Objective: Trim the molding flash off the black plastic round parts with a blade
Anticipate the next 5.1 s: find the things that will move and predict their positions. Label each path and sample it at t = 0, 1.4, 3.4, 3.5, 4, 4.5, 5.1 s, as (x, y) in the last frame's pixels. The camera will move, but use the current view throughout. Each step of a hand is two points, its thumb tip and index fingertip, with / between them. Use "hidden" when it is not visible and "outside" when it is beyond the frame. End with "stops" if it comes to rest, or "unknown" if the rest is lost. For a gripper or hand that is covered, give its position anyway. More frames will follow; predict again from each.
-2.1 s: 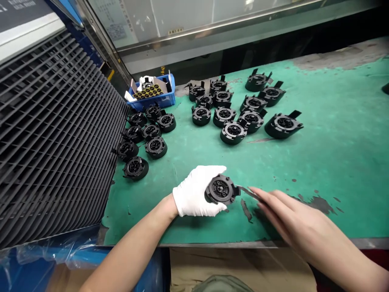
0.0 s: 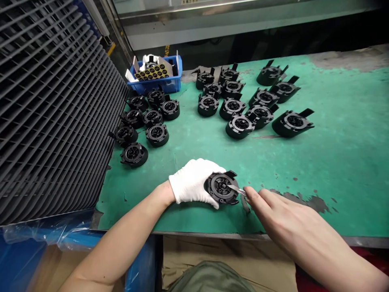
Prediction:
black plastic round part: (222, 188) (225, 188) (231, 187) (226, 186) stops
metal trimming blade: (241, 191) (245, 190) (252, 194) (252, 196) (245, 187) (244, 187) (254, 187)
left hand: (223, 213)/(227, 175) (233, 217)/(229, 175) (232, 214)/(212, 183) (232, 217)/(207, 188) (231, 219)/(229, 170) (232, 222)/(229, 172) (236, 215)/(230, 167)
right hand: (277, 209)/(243, 191) (268, 201)/(248, 187) (272, 211)/(255, 194) (268, 212)/(255, 195) (259, 192)/(246, 188) (271, 194)/(245, 188) (267, 198)/(250, 187)

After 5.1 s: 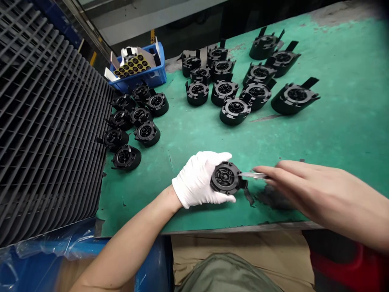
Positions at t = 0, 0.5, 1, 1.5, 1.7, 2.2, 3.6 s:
metal trimming blade: (255, 175) (241, 178) (241, 178) (240, 182) (245, 178) (246, 176) (243, 191)
left hand: (239, 207)/(228, 157) (235, 210)/(220, 162) (239, 209)/(225, 169) (244, 213)/(220, 180) (237, 209)/(212, 171) (235, 209)/(230, 156) (238, 212)/(218, 167)
right hand: (271, 186)/(252, 175) (263, 182)/(244, 176) (276, 187)/(248, 179) (277, 193)/(249, 185) (275, 189)/(251, 182) (262, 185)/(250, 177) (273, 203)/(242, 183)

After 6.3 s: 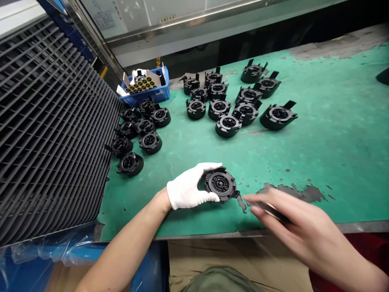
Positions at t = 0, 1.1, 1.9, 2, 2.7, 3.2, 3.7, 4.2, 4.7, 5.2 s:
metal trimming blade: (267, 208) hidden (241, 192) (242, 192) (242, 192) (241, 191) (240, 190) (239, 191) (234, 190) (236, 186)
left hand: (226, 205)/(221, 166) (228, 201)/(216, 162) (229, 220)/(229, 167) (229, 220)/(229, 167) (227, 220)/(229, 167) (227, 218)/(231, 167) (227, 218)/(229, 170) (233, 213)/(218, 170) (232, 209)/(219, 170) (232, 206)/(220, 171)

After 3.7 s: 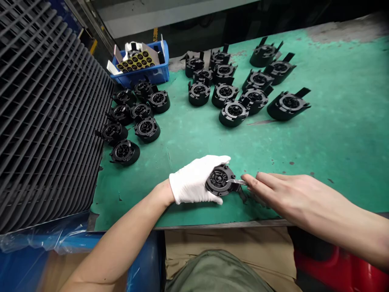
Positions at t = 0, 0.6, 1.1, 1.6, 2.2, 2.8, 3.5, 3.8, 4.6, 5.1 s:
black plastic round part: (220, 179) (219, 175) (219, 175) (220, 176) (221, 174) (222, 174) (227, 186) (228, 187) (224, 182) (224, 183)
metal trimming blade: (241, 182) (241, 183) (235, 181) (237, 178) (233, 175) (237, 178) (247, 186) (247, 186) (248, 186) (242, 189)
left hand: (226, 209)/(231, 161) (232, 204)/(219, 161) (231, 200)/(220, 161) (231, 197)/(221, 162) (231, 191)/(221, 162) (227, 191)/(222, 156) (238, 215)/(239, 168) (236, 215)/(239, 169) (235, 214)/(225, 166) (232, 208)/(225, 170)
right hand: (267, 186)/(242, 180) (265, 193)/(241, 174) (262, 190)/(240, 179) (259, 185)/(240, 178) (257, 185)/(240, 179) (263, 187)/(242, 175) (260, 188)/(264, 195) (264, 182)/(257, 193) (260, 197)/(245, 181) (276, 209)/(243, 184)

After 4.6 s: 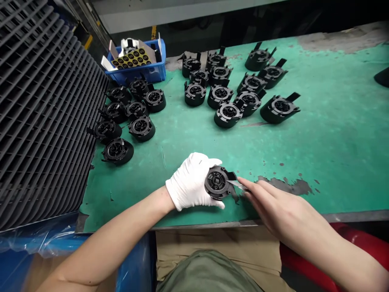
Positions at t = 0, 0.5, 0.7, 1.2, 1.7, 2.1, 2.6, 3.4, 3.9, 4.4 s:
black plastic round part: (218, 182) (218, 183) (218, 183) (217, 180) (219, 182) (219, 183) (220, 183) (217, 182) (223, 192) (223, 192)
metal trimming blade: (241, 186) (235, 189) (233, 189) (249, 177) (237, 191) (235, 190) (235, 184) (237, 209) (243, 192) (240, 189)
left hand: (227, 213)/(219, 166) (225, 207)/(219, 170) (224, 207)/(220, 171) (226, 211)/(209, 175) (228, 216)/(208, 180) (231, 212)/(211, 178) (231, 208)/(216, 175) (225, 210)/(218, 171) (229, 216)/(227, 180) (232, 211)/(224, 187)
right hand: (252, 197)/(237, 181) (266, 209)/(235, 184) (271, 207)/(234, 186) (259, 188)/(241, 180) (262, 200)/(237, 186) (258, 198)/(239, 190) (259, 195)/(240, 185) (248, 218)/(234, 205) (253, 200)/(240, 188) (268, 195)/(239, 187)

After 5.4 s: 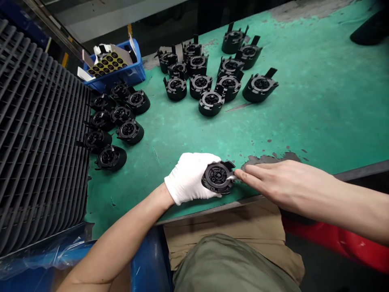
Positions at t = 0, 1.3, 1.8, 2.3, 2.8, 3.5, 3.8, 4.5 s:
black plastic round part: (218, 177) (216, 173) (215, 172) (212, 168) (216, 175) (216, 175) (215, 175) (214, 172)
metal trimming blade: (234, 178) (231, 169) (250, 170) (272, 148) (237, 166) (233, 170) stops
left hand: (229, 193)/(221, 172) (227, 201)/(217, 154) (228, 200)/(212, 148) (227, 197)/(210, 152) (228, 201)/(221, 157) (230, 200)/(219, 168) (230, 201)/(219, 170) (229, 201)/(215, 162)
right hand: (256, 176)/(232, 174) (254, 168)/(233, 167) (250, 173)/(233, 159) (269, 154)/(254, 136) (244, 169)/(232, 169) (255, 167)/(239, 174) (240, 166)/(249, 173) (245, 176)/(229, 167)

